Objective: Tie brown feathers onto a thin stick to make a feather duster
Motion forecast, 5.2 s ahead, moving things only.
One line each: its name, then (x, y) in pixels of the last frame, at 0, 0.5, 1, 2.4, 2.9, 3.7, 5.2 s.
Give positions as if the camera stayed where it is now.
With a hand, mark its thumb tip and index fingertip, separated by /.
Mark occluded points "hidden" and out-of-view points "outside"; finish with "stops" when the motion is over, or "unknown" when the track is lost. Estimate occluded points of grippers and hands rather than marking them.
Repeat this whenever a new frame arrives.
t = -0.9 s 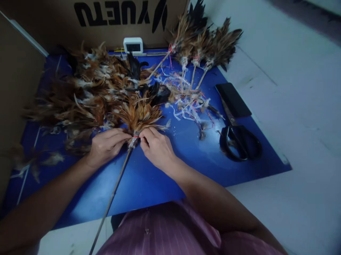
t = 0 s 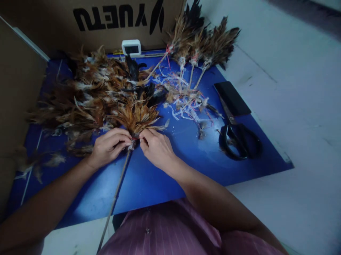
long brown feather duster: (134, 132) (133, 133) (132, 134) (128, 135) (127, 135) (127, 135) (127, 130)
left hand: (128, 142)/(131, 143) (132, 142)/(134, 145) (135, 146)/(131, 145) (129, 145)/(133, 144) (127, 146)/(130, 146) (126, 146)/(125, 145) (122, 138)/(123, 137)
right hand: (143, 139)/(140, 139) (140, 140)/(139, 141) (139, 143)/(137, 145) (136, 147)/(134, 148) (132, 143)/(126, 142) (133, 147)/(130, 149) (129, 135)/(123, 135)

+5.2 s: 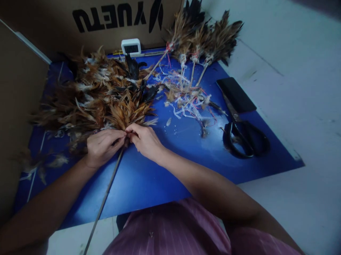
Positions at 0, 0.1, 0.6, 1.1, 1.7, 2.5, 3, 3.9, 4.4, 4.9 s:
long brown feather duster: (128, 130) (129, 130) (129, 130) (130, 130) (130, 130) (107, 129) (83, 100) (99, 91) (104, 86) (126, 83)
left hand: (123, 138)/(124, 137) (123, 138)/(125, 137) (124, 137)/(125, 135) (126, 137)/(126, 135) (123, 138)/(123, 132) (110, 129)/(114, 138) (71, 90)/(93, 94) (91, 92)/(121, 99) (130, 121)/(128, 117) (139, 120)/(144, 115)
right hand: (130, 135)/(124, 135) (130, 134)/(123, 134) (131, 134)/(127, 133) (136, 136)/(131, 134) (137, 137)/(133, 136) (129, 150)/(132, 155) (108, 202)/(109, 195) (131, 190)/(129, 190) (133, 187)/(134, 182) (141, 183)/(135, 181)

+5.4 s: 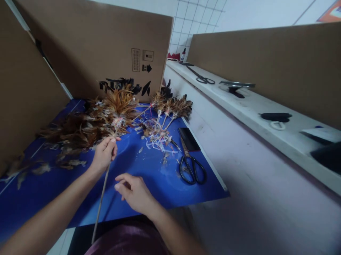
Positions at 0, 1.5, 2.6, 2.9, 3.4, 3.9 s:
long brown feather duster: (117, 123) (124, 129) (138, 124) (140, 121) (143, 121) (167, 112)
left hand: (115, 139)/(120, 141) (121, 145)/(123, 146) (136, 139)/(139, 142) (132, 145)/(134, 150) (133, 149)/(134, 152) (136, 142)/(139, 140)
right hand: (116, 186)/(113, 182) (172, 148)/(170, 144) (129, 177)/(129, 170) (137, 172)/(135, 165) (134, 170)/(132, 164) (155, 157)/(154, 153)

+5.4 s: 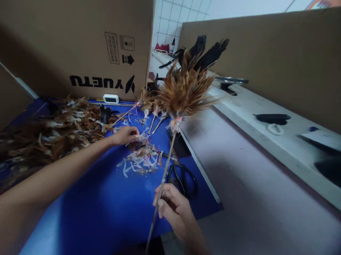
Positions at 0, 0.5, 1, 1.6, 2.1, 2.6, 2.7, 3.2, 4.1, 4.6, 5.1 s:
long brown feather duster: (176, 124) (193, 127) (184, 130) (192, 133) (182, 134) (151, 122) (150, 120) (153, 120) (126, 107) (132, 102) (136, 98)
pile of string and feather scraps: (141, 156) (143, 159) (142, 154) (143, 159) (139, 149) stops
left hand: (139, 137)/(138, 138) (139, 148)/(141, 150) (135, 131)/(133, 131) (144, 153)/(148, 143) (147, 165)/(156, 156) (107, 196)/(115, 196) (98, 197)/(108, 196) (93, 199)/(100, 198) (109, 167)/(113, 168) (102, 157)/(102, 157) (104, 153)/(103, 154)
right hand: (158, 200)/(154, 194) (168, 208)/(165, 203) (168, 214)/(165, 207) (174, 219)/(171, 212) (167, 213)/(165, 206) (156, 169)/(153, 163) (155, 164)/(153, 159) (151, 157)/(152, 154) (112, 144)/(114, 141) (143, 138)/(143, 136) unknown

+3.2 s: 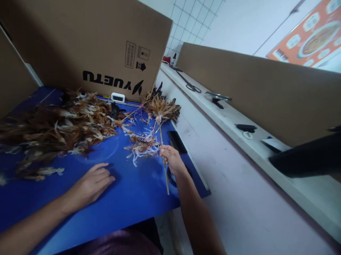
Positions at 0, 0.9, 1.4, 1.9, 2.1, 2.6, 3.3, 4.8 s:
long brown feather duster: (159, 120) (139, 107) (145, 103) (147, 100) (147, 100) (142, 101) (143, 97) (145, 113)
short feather duster with white binding: (151, 113) (151, 113) (151, 113) (151, 113) (151, 112) (154, 110) (163, 109) (165, 115)
left hand: (110, 182)/(117, 182) (127, 155)/(126, 157) (120, 147)/(115, 147) (118, 144)/(115, 145) (118, 144)/(115, 145) (118, 142)/(114, 142) (114, 138)/(113, 138) (128, 123)/(127, 122)
right hand: (160, 150)/(160, 148) (126, 136)/(128, 134) (150, 135)/(150, 133) unknown

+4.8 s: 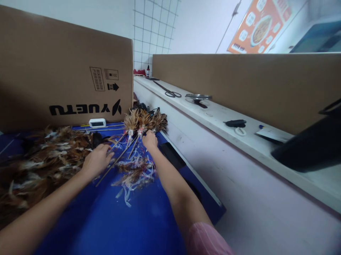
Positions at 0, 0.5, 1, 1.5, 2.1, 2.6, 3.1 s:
left hand: (112, 152)/(111, 150) (129, 151)/(123, 143) (118, 146)/(120, 140) (101, 171)/(106, 170) (75, 249)/(86, 241) (118, 162)/(119, 158) (127, 135)/(123, 134)
right hand: (144, 137)/(146, 134) (145, 140)/(150, 135) (134, 137)/(139, 133) (148, 152)/(142, 150) (98, 231)/(91, 230) (115, 220)/(110, 219) (115, 224)/(119, 226)

